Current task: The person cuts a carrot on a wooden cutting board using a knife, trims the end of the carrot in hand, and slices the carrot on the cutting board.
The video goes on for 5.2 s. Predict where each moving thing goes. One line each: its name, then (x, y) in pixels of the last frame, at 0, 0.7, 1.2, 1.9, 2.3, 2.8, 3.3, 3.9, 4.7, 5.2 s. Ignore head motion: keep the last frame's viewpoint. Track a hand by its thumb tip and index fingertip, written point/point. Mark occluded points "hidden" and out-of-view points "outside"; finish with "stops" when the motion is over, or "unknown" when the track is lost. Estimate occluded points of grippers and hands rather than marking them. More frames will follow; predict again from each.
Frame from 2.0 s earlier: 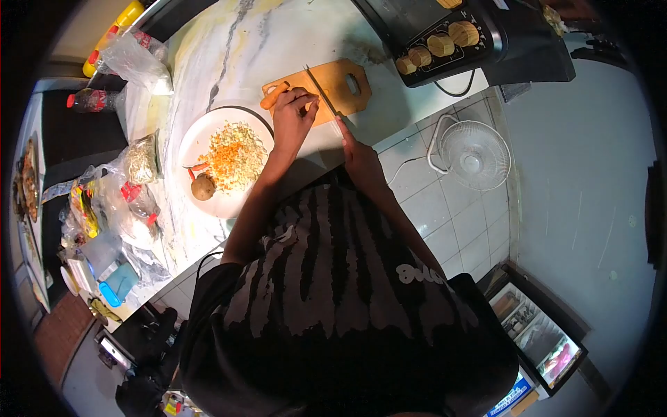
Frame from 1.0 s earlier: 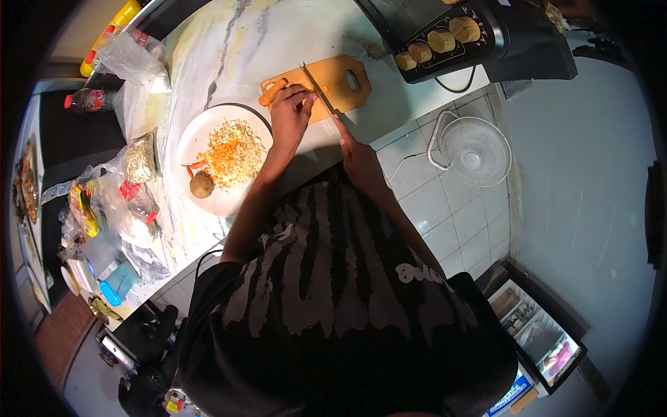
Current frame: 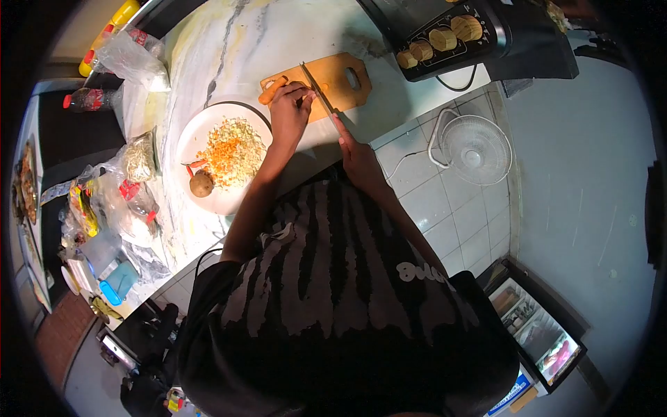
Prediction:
large kitchen knife: (323, 97) (323, 95) (323, 97) (321, 96) (348, 103) (357, 124) (353, 123) (348, 122) (346, 125) (358, 125)
right hand: (341, 136)/(336, 112) (343, 129)/(337, 108) (340, 131)/(335, 109) (341, 137)/(337, 113) (369, 138)/(369, 130) (387, 149)/(389, 149) (382, 143)/(383, 146) (377, 142)/(378, 145) (373, 143)/(373, 145) (386, 146)/(385, 150)

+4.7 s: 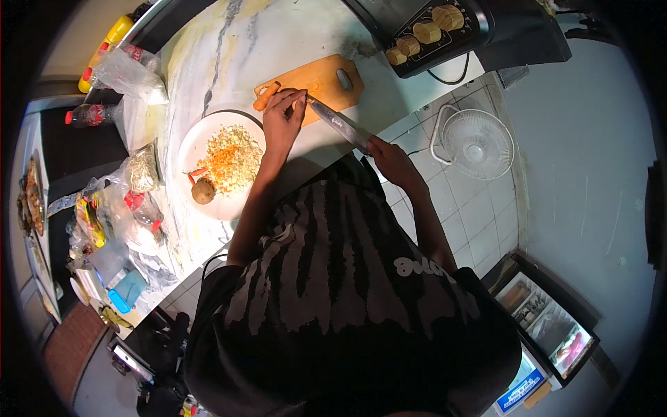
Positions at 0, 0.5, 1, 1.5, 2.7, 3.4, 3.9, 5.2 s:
large kitchen knife: (341, 125) (353, 124) (346, 124) (345, 123) (265, 146) (266, 147) (289, 113) (327, 94)
left hand: (304, 97)/(304, 89) (303, 99)/(307, 88) (307, 99)/(308, 90) (309, 99)/(308, 87) (217, 143)/(213, 138) (226, 159)/(222, 137) (216, 152)/(210, 134) (317, 88)/(315, 84)
right hand: (368, 141)/(369, 143) (381, 143)/(381, 148) (373, 142)/(373, 145) (372, 140)/(373, 141) (299, 143)/(305, 143) (295, 144)/(303, 144) (320, 135)/(321, 133) (346, 140)/(343, 111)

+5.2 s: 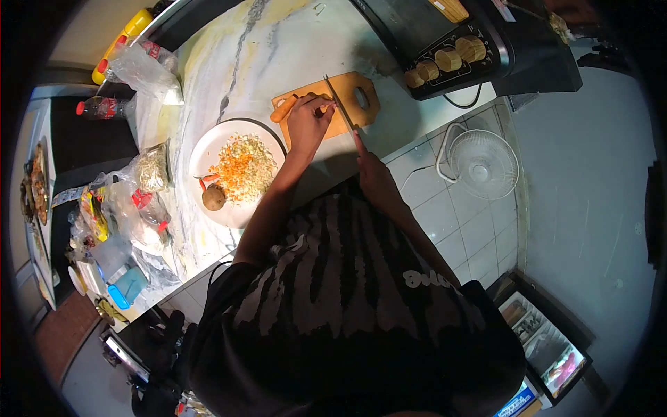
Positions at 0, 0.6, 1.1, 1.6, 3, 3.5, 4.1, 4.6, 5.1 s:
large kitchen knife: (344, 112) (343, 107) (341, 109) (339, 109) (340, 110) (339, 112) (340, 112) (356, 121) (350, 120)
right hand: (359, 159)/(358, 129) (361, 153)/(358, 128) (358, 153)/(355, 127) (359, 154)/(355, 126) (357, 154)/(355, 128) (358, 155)/(354, 127) (362, 158)/(357, 132) (372, 147)/(366, 138) (365, 150)/(363, 131)

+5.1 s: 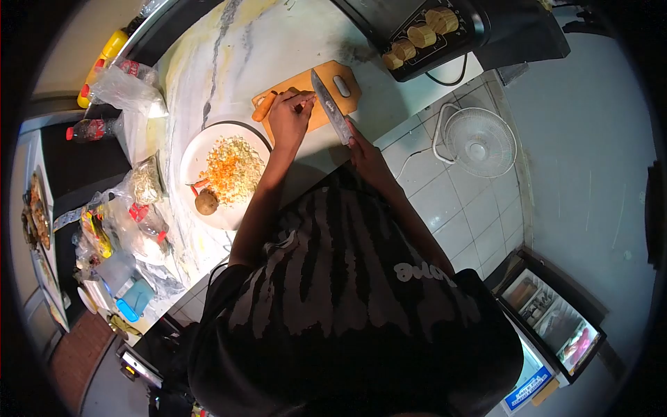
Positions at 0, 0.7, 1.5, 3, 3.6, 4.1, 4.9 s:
large kitchen knife: (332, 109) (329, 112) (332, 112) (316, 90) (319, 110) (328, 109) (327, 91)
thick orange carrot: (264, 106) (264, 106) (264, 106) (287, 102) (292, 119) (296, 113) (281, 126)
left hand: (314, 97)/(313, 92) (308, 100)/(310, 87) (315, 105)/(316, 88) (291, 100)/(284, 92) (299, 112)/(292, 104) (301, 115)/(293, 104) (261, 117)/(275, 105)
right hand: (350, 138)/(347, 119) (348, 136)/(343, 122) (350, 139)/(346, 120) (353, 117)/(338, 101) (356, 129)/(336, 115) (356, 126)/(338, 113) (356, 118)/(341, 101)

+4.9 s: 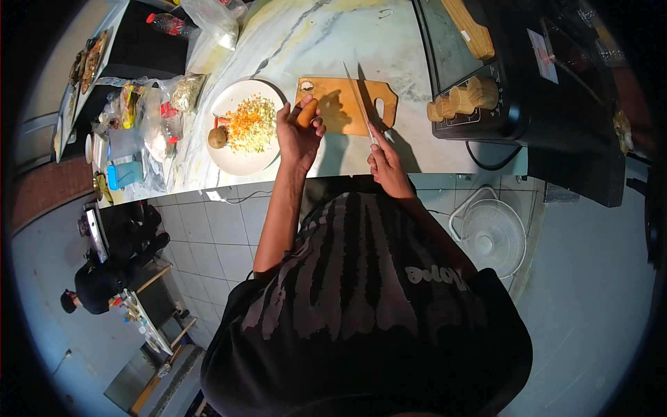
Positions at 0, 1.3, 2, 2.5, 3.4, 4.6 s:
large kitchen knife: (361, 106) (353, 88) (338, 102) (321, 78) (271, 116) (263, 116)
thick orange carrot: (306, 114) (314, 115) (317, 127) (313, 108) (302, 97) (305, 96)
left hand: (290, 97)/(311, 94) (286, 99)/(310, 107) (296, 100)/(318, 109) (287, 97)/(311, 86) (294, 64)/(296, 81) (297, 67)/(295, 86)
right hand: (370, 144)/(369, 122) (366, 137)/(354, 118) (351, 154)/(349, 105) (361, 132)/(349, 92) (317, 129)/(305, 70) (314, 125)/(307, 72)

